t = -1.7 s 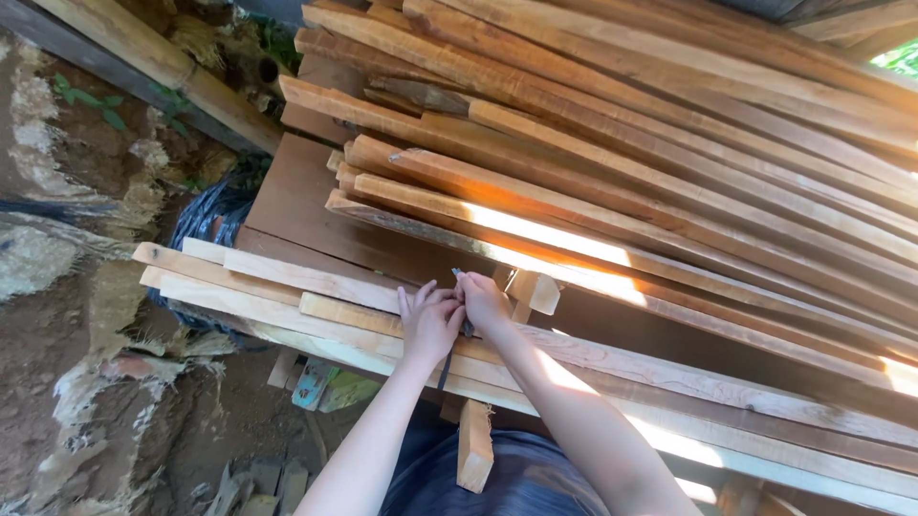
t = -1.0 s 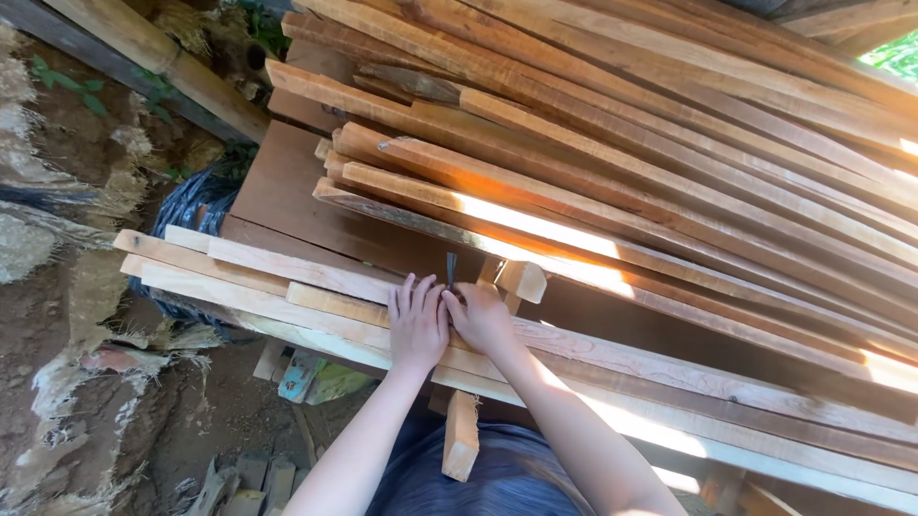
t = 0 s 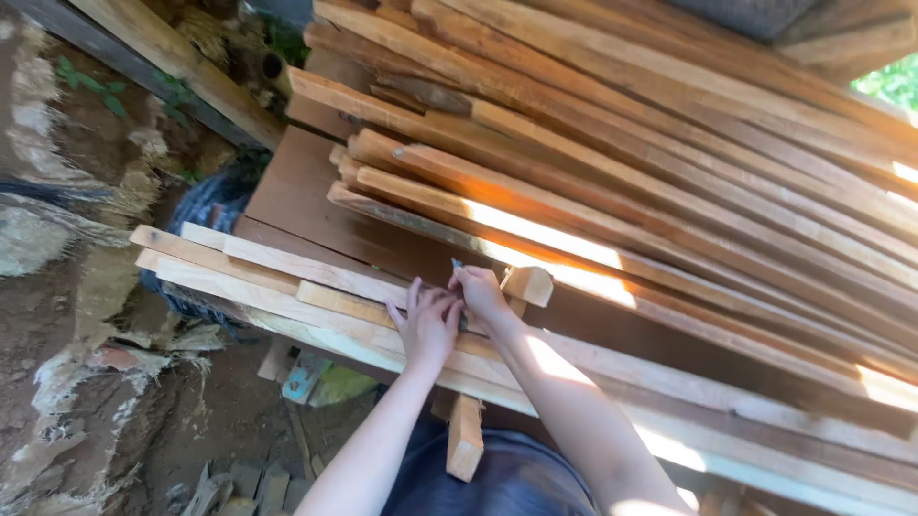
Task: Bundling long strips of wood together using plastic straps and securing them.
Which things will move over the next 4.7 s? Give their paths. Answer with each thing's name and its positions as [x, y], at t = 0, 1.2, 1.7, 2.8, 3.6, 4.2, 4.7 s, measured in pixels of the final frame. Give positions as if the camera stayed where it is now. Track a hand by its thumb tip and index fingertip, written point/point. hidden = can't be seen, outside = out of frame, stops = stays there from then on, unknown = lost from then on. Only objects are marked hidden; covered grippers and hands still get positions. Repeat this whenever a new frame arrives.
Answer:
black plastic strap: [460, 308] [447, 314] [444, 331] stops
black plastic strap: hidden hidden hidden hidden [232, 322] [218, 364] [248, 344]
left hand: [462, 307]/[459, 306] [433, 356]/[409, 348] [396, 354]/[382, 361] [226, 315]/[225, 309] [215, 340]/[224, 340] [234, 316]/[239, 319] [213, 327]/[237, 333]
right hand: [460, 270]/[453, 282] [428, 328]/[460, 312] [432, 306]/[448, 257] [249, 325]/[267, 330] [224, 314]/[239, 329] [212, 380]/[216, 377] [277, 376]/[276, 379]

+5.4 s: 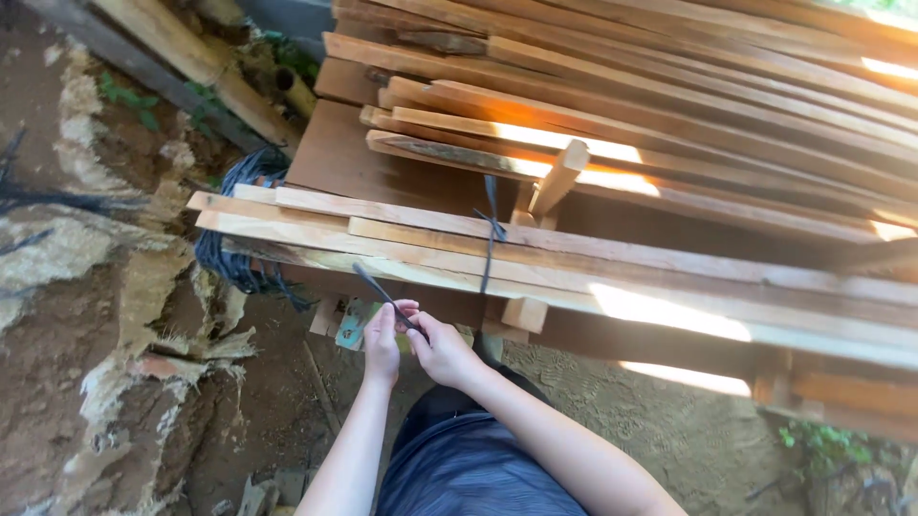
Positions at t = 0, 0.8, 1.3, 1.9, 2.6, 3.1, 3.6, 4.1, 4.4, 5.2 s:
black plastic strap: [390, 304] [691, 363] [697, 364] [709, 359] [725, 379] [731, 373] [766, 346] [724, 253] [732, 251] [733, 265]
bundle of long wood strips: [602, 280] [602, 280] [588, 296] [616, 294] [629, 294] [634, 293] [666, 298] [656, 295] [665, 293] [670, 291]
left hand: [385, 304]/[413, 303] [648, 310]/[656, 316] [719, 274]/[688, 270] [737, 267]/[690, 269] [752, 280]/[701, 286] [746, 279]/[697, 282] [741, 265]/[685, 280] [718, 265]/[687, 284] [720, 265]/[689, 283] [718, 282]/[710, 277]
right hand: [411, 335]/[404, 333] [667, 332]/[648, 357] [718, 327]/[694, 343] [729, 320]/[697, 327] [723, 325]/[687, 334] [733, 316]/[686, 329] [764, 303]/[751, 298] [727, 259]/[714, 286] [731, 261]/[718, 285] [732, 269]/[721, 284]

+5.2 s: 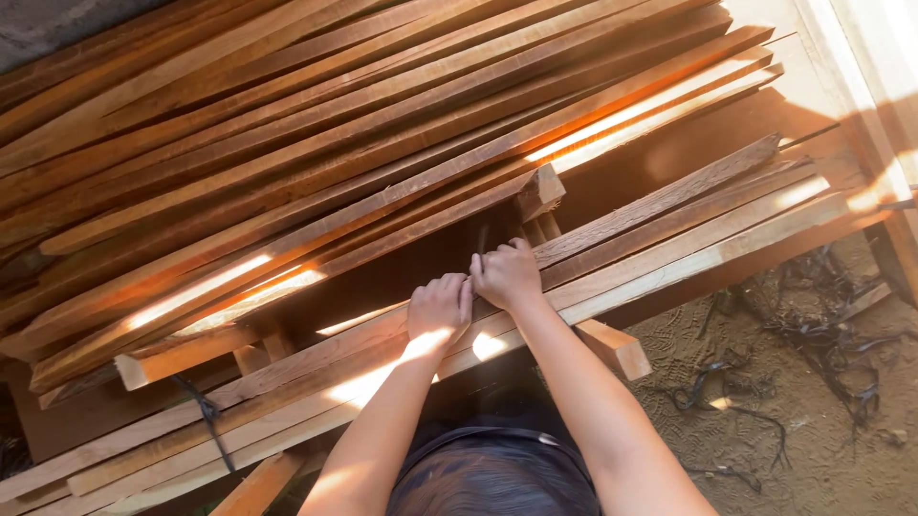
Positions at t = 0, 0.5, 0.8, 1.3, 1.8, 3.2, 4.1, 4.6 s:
black plastic strap: [480, 251] [560, 372] [551, 394] hidden hidden [492, 299] [484, 265] [475, 255]
bundle of long wood strips: [409, 351] [411, 371] [403, 377] [412, 345] stops
left hand: [468, 287]/[465, 280] [475, 293]/[466, 284] [472, 291]/[463, 287] [462, 273]/[457, 285] [467, 289]/[460, 298] [464, 252]/[459, 234] [473, 268]/[470, 244] [478, 248]/[476, 252]
right hand: [477, 260]/[487, 270] [537, 383]/[539, 383] [547, 426]/[560, 426] [521, 361]/[519, 364] [485, 380]/[492, 380] [517, 350]/[510, 348] [497, 274]/[488, 262] [481, 263]/[486, 284]

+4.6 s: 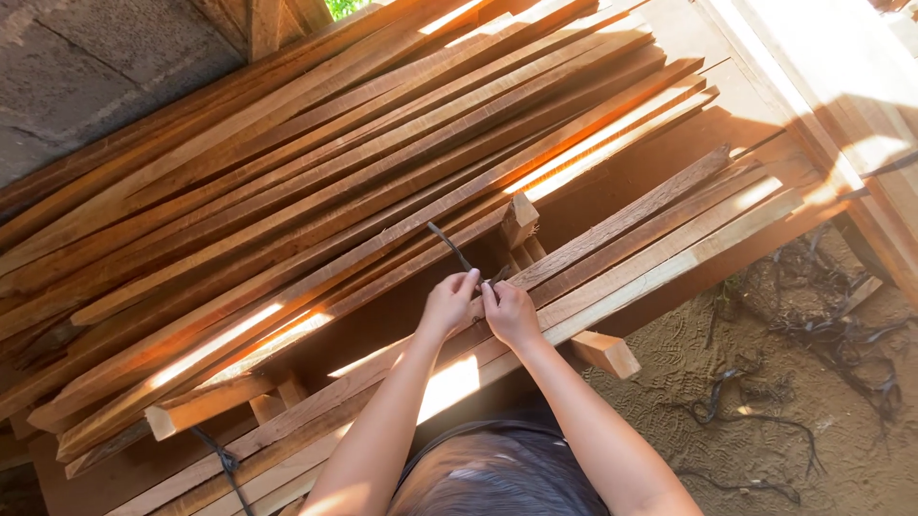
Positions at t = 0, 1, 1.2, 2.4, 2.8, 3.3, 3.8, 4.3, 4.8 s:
black plastic strap: [476, 281] [488, 283] [486, 288] [484, 298] [484, 292] [483, 307] stops
left hand: [479, 274]/[477, 278] [487, 282]/[490, 292] [485, 281]/[490, 292] [486, 279]/[488, 292] [465, 266]/[478, 280] [462, 273]/[475, 278] [487, 280]/[491, 292] [472, 279]/[478, 283] [481, 271]/[489, 284]
right hand: [483, 287]/[490, 306] [491, 286]/[483, 285] [487, 284]/[482, 287] [490, 306]/[486, 292] [487, 286]/[482, 289] [487, 310]/[487, 315] [487, 300]/[484, 298] [489, 304]/[490, 307] [487, 310]/[493, 318]

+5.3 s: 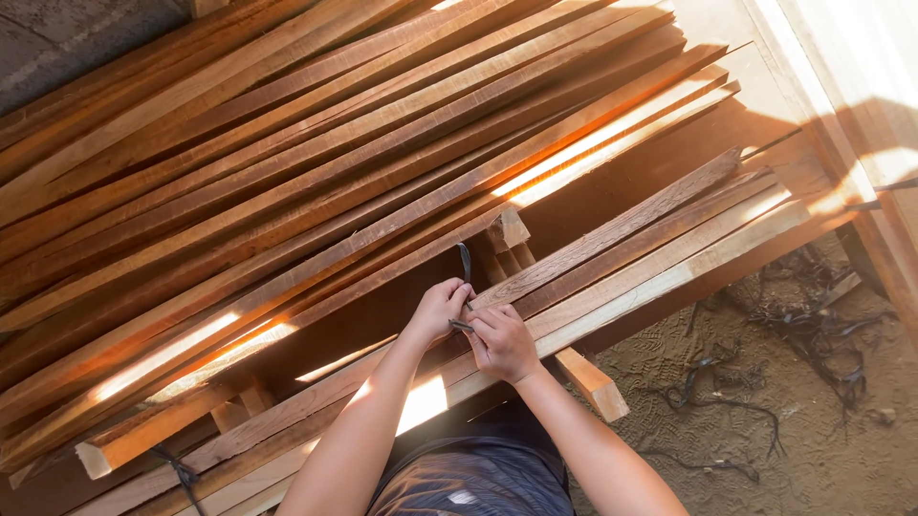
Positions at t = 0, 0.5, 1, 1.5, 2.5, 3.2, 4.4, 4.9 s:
black plastic strap: [466, 310] [472, 301] [473, 303] [472, 312] [470, 310] [453, 286] [477, 298] [478, 300]
left hand: [470, 289]/[473, 299] [460, 271]/[470, 282] [463, 273]/[469, 280] [466, 273]/[475, 285] [459, 276]/[468, 288] [458, 285]/[460, 292] [470, 299]/[469, 292] [474, 306]/[475, 299]
right hand: [463, 327]/[469, 333] [475, 310]/[483, 313] [477, 308]/[479, 308] [472, 326]/[480, 335] [471, 327]/[480, 338] [466, 291]/[470, 288] [469, 292]/[483, 279] [485, 307]/[482, 304]

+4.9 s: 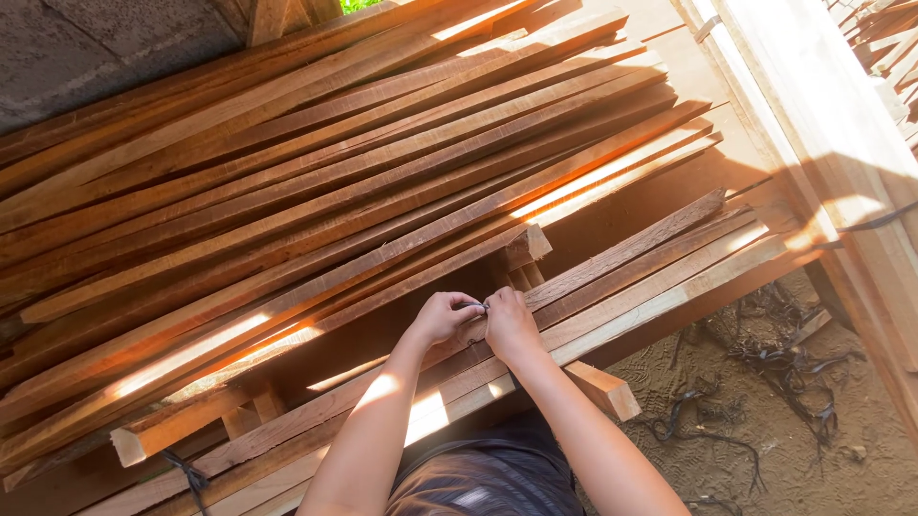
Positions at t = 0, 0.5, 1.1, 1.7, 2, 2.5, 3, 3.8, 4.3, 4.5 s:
black plastic strap: [485, 307] [489, 316] [480, 302] [481, 307] [480, 318] [487, 318] [491, 325] [503, 314] [496, 337] [496, 336]
left hand: [480, 313]/[481, 307] [480, 307]/[479, 307] [474, 280]/[469, 286] [484, 288]/[480, 293] [470, 291]/[473, 296] [482, 313]/[483, 314] [479, 307]/[483, 312] [486, 325]/[491, 316] [484, 323]/[484, 318] [481, 320]/[481, 321]
right hand: [492, 313]/[489, 310] [492, 319]/[489, 318] [486, 311]/[481, 311] [493, 307]/[485, 296] [475, 307]/[477, 300] [476, 279]/[479, 299] [467, 271]/[467, 286] [498, 322]/[493, 345] [477, 288]/[482, 312] [466, 283]/[480, 306]

